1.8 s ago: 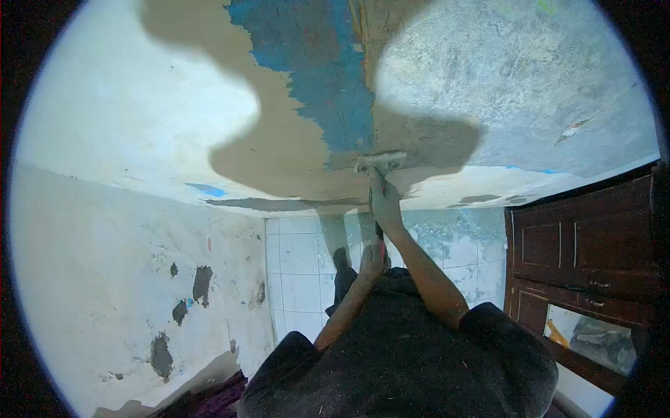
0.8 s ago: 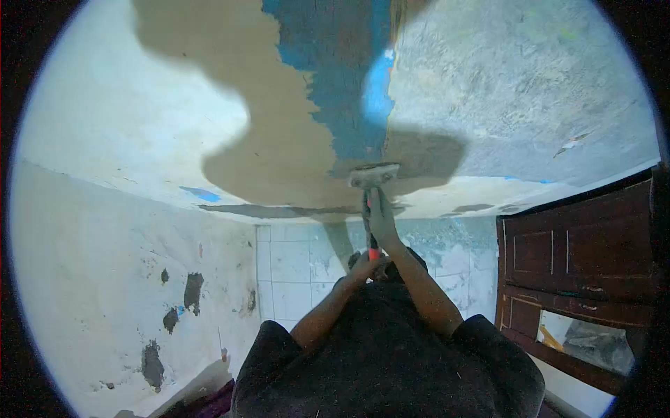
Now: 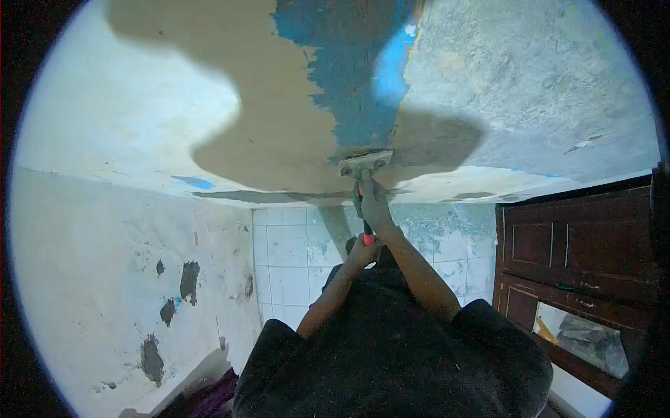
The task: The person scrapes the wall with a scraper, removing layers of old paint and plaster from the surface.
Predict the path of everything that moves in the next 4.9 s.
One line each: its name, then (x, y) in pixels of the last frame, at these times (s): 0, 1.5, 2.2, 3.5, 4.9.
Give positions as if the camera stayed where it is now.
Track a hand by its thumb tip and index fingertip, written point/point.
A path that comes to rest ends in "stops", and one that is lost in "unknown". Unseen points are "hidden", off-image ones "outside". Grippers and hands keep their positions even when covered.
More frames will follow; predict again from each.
left hand: (381, 239)/(377, 239) (378, 240)/(371, 248) (374, 237)/(368, 246) (369, 238)/(363, 248) (374, 253)/(366, 252)

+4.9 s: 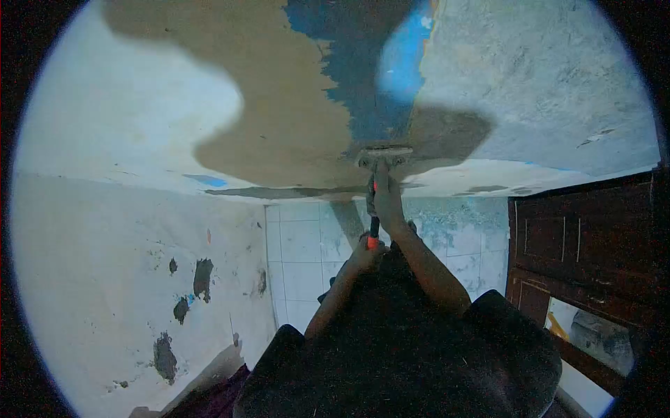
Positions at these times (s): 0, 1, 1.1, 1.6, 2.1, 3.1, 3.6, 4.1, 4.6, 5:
paint scraper with red and black handle: (376, 184) (379, 184) (379, 185) (363, 174) (352, 184) (341, 181) (350, 175) stops
left hand: (388, 248)/(380, 247) (390, 246)/(383, 243) (391, 249)/(384, 248) (380, 236)/(375, 240) (366, 238)/(361, 246) (317, 245)/(313, 222) (320, 236)/(317, 219) stops
right hand: (381, 166)/(375, 190) (381, 165)/(376, 187) (382, 166)/(376, 188) (363, 160)/(361, 188) (354, 167)/(350, 190) (368, 160)/(337, 183) (380, 155)/(348, 177) (368, 161)/(342, 183) (378, 156)/(347, 181) (374, 157)/(343, 182)

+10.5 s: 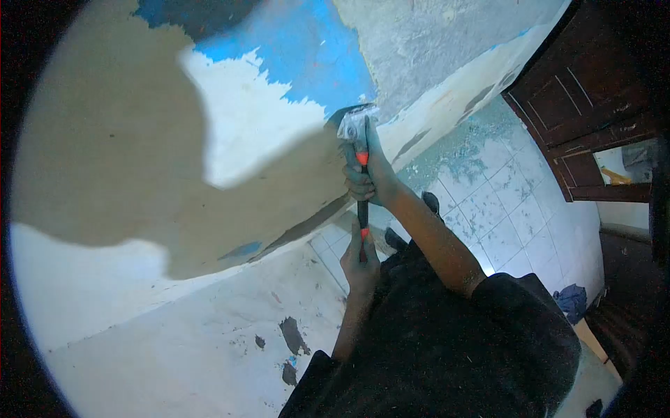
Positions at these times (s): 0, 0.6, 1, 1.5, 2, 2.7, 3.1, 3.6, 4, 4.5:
paint scraper with red and black handle: (362, 159) (366, 160) (378, 155) (387, 149) (390, 148) (396, 147) (394, 149) (391, 137) (403, 142) (406, 141)
left hand: (367, 238)/(353, 219) (379, 233)/(364, 219) (405, 209)/(403, 211) (424, 189)/(427, 201) (432, 185)/(435, 196) (429, 187)/(439, 197) (424, 193)/(431, 202) (414, 179)/(419, 187) (426, 189)/(435, 198) (432, 181)/(442, 190)
right hand: (371, 124)/(362, 166) (372, 127)/(365, 165) (376, 129)/(377, 157) (376, 134)/(370, 145) (378, 141)/(384, 152) (378, 133)/(386, 147) (377, 134)/(385, 150) (374, 117)/(374, 134) (385, 125)/(391, 142) (385, 124)/(384, 134)

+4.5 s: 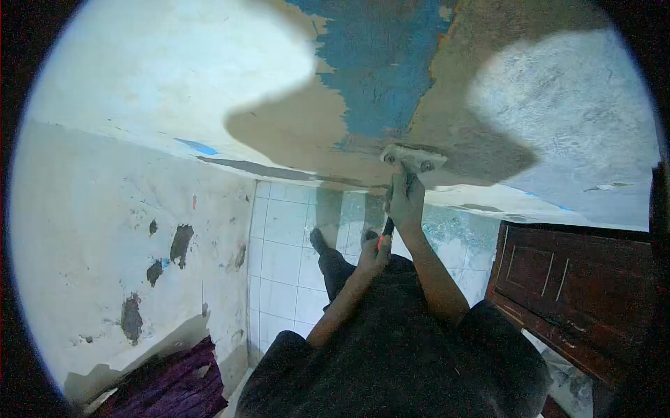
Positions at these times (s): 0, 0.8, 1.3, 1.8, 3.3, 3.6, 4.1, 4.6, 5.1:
paint scraper with red and black handle: (399, 190) (382, 187) (382, 190) (381, 186) (393, 177) (393, 177) (409, 158) (383, 161) (388, 189)
left hand: (387, 235)/(387, 247) (372, 241)/(374, 251) (376, 243)/(375, 255) (373, 236)/(372, 243) (380, 230)/(381, 241) (381, 234)/(379, 244) (388, 221)/(385, 231) (385, 224)/(389, 234) (384, 239)/(385, 251)
right hand: (396, 165)/(388, 170) (384, 166)/(375, 177) (381, 168)/(375, 185) (381, 162)/(378, 185) (396, 155)/(388, 169) (392, 158)/(385, 175) (420, 131)/(406, 156) (371, 147)/(366, 151) (384, 170)/(378, 181)

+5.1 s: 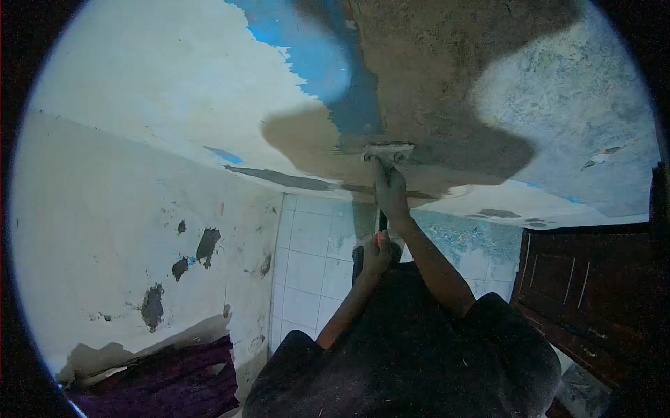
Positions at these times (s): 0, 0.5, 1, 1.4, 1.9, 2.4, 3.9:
paint scraper with red and black handle: (384, 184) (388, 183) (381, 166) (381, 153) (369, 181) (364, 185) (359, 171)
left hand: (385, 233)/(388, 245) (386, 232)/(387, 245) (378, 219)/(379, 231) (373, 213)/(373, 222) (380, 232)/(374, 242) (372, 238)/(368, 249) (361, 218)/(360, 221)
right hand: (375, 164)/(373, 176) (385, 165)/(379, 172) (377, 149)/(374, 162) (374, 135)/(370, 148) (361, 164)/(357, 166) (354, 166)/(350, 179) (338, 183)/(345, 200)

